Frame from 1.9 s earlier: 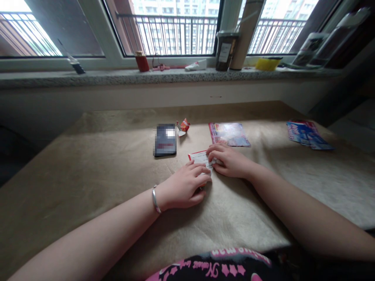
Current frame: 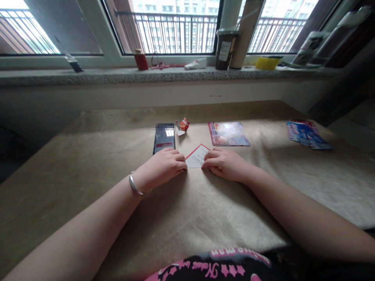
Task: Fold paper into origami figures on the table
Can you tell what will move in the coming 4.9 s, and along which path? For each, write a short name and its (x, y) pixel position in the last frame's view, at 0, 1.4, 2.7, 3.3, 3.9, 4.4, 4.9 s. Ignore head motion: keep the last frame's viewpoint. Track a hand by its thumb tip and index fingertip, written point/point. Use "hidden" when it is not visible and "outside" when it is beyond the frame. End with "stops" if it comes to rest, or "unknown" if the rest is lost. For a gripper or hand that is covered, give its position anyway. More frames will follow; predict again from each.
colorful printed square paper: (200, 158) (199, 160) (196, 158) (197, 157) (195, 158) (195, 157) (195, 152)
left hand: (187, 169)/(185, 171) (168, 167)/(170, 174) (185, 169)/(187, 171) (184, 167)/(179, 171) (184, 166)/(178, 165) (184, 166)/(189, 153) (181, 163)/(188, 143)
right hand: (210, 166)/(204, 170) (211, 167)/(203, 171) (226, 162)/(218, 169) (236, 160)/(228, 167) (215, 159)/(213, 158) (210, 163)/(207, 154) (215, 157)/(208, 146)

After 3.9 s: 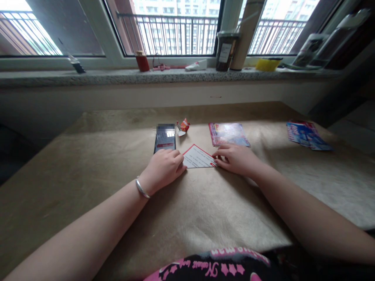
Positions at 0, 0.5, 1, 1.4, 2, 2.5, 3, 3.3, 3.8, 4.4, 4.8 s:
colorful printed square paper: (196, 158) (196, 157) (196, 153) (198, 156) (198, 157) (202, 158) (207, 162) stops
left hand: (186, 166)/(180, 165) (186, 166)/(190, 153) (183, 163)/(189, 144) (183, 156)/(187, 149) (185, 159)/(189, 154) (188, 163)/(193, 155) (191, 170)/(195, 173) (185, 166)/(188, 167) (190, 178)/(189, 169) (188, 172)/(190, 169) (187, 168)/(182, 168)
right hand: (216, 160)/(214, 159) (211, 164)/(208, 155) (215, 157)/(209, 146) (214, 159)/(210, 159) (211, 161)/(213, 165) (210, 161)/(215, 163) (218, 151)/(214, 144) (221, 155)/(216, 142) (219, 157)/(215, 153) (224, 164)/(211, 161) (221, 167)/(210, 161)

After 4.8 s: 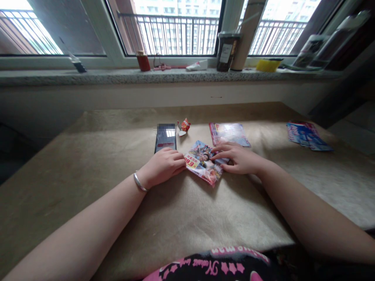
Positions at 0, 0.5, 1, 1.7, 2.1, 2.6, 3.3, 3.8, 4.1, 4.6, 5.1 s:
colorful printed square paper: (204, 162) (203, 154) (200, 151) (200, 152) (200, 152) (198, 157) (195, 159) (195, 158) (194, 156) stops
left hand: (188, 167)/(183, 167) (182, 161)/(178, 164) (182, 160)/(188, 161) (179, 159)/(184, 161) (181, 158)/(185, 147) (187, 166)/(193, 166) (185, 171)/(190, 171) (191, 179)/(186, 175) (193, 179)/(185, 177) (189, 164)/(185, 170) (186, 162)/(182, 167)
right hand: (221, 166)/(210, 161) (218, 160)/(216, 160) (214, 155)/(212, 148) (220, 154)/(214, 150) (218, 153)/(217, 154) (218, 165)/(214, 167) (215, 169)/(210, 170) (213, 168)/(208, 171) (212, 168)/(207, 172) (212, 168)/(207, 170) (210, 166)/(203, 167)

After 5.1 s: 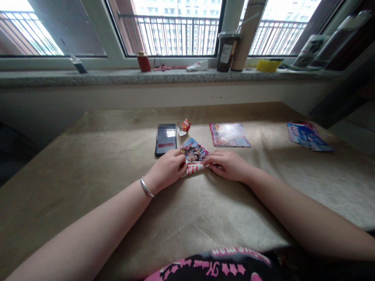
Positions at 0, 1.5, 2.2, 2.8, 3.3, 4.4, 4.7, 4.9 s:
left hand: (187, 163)/(184, 167) (186, 162)/(184, 165) (187, 174)/(190, 171) (186, 174)/(191, 169) (188, 172)/(192, 169) (198, 178)/(199, 165) stops
right hand: (211, 167)/(205, 168) (206, 166)/(195, 165) (208, 166)/(199, 166) (208, 166)/(199, 166) (208, 166)/(199, 165) (214, 163)/(210, 165) (216, 161)/(211, 165) (217, 161)/(211, 165)

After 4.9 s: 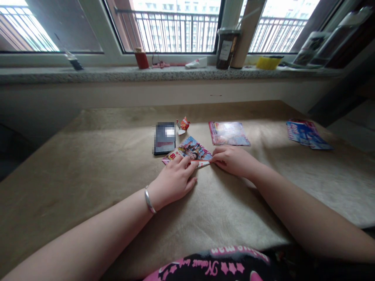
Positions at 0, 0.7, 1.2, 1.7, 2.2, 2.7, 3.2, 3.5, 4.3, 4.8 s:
left hand: (197, 178)/(200, 164) (197, 178)/(201, 164) (198, 179)/(200, 165) (196, 180)/(199, 168) (194, 184)/(199, 169) (194, 183)/(198, 170) stops
right hand: (216, 160)/(210, 164) (220, 161)/(216, 164) (210, 165)/(205, 167) (207, 167)/(203, 170) (206, 168)/(201, 169) (204, 169)/(201, 170) (209, 165)/(206, 169) (212, 165)/(208, 168) (221, 162)/(218, 166) (226, 160)/(223, 165)

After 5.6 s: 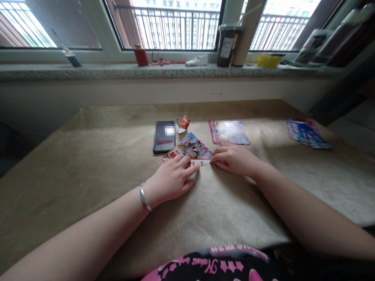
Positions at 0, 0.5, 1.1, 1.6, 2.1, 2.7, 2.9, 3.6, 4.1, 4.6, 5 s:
left hand: (194, 180)/(198, 170) (195, 179)/(201, 166) (193, 177)/(196, 172) (192, 174)/(197, 169) (189, 171)/(193, 172) (181, 169)/(185, 177) (178, 170)/(181, 179) (174, 171)/(177, 181) (173, 171)/(176, 181) (181, 170)/(190, 168) (187, 172)/(193, 171)
right hand: (217, 162)/(212, 165) (206, 166)/(200, 169) (206, 166)/(202, 168) (206, 166)/(202, 169) (206, 166)/(201, 168) (206, 166)/(202, 169) (206, 166)/(202, 169) (208, 166)/(204, 170) (219, 163)/(214, 167) (226, 160)/(223, 164) (223, 154)/(220, 154)

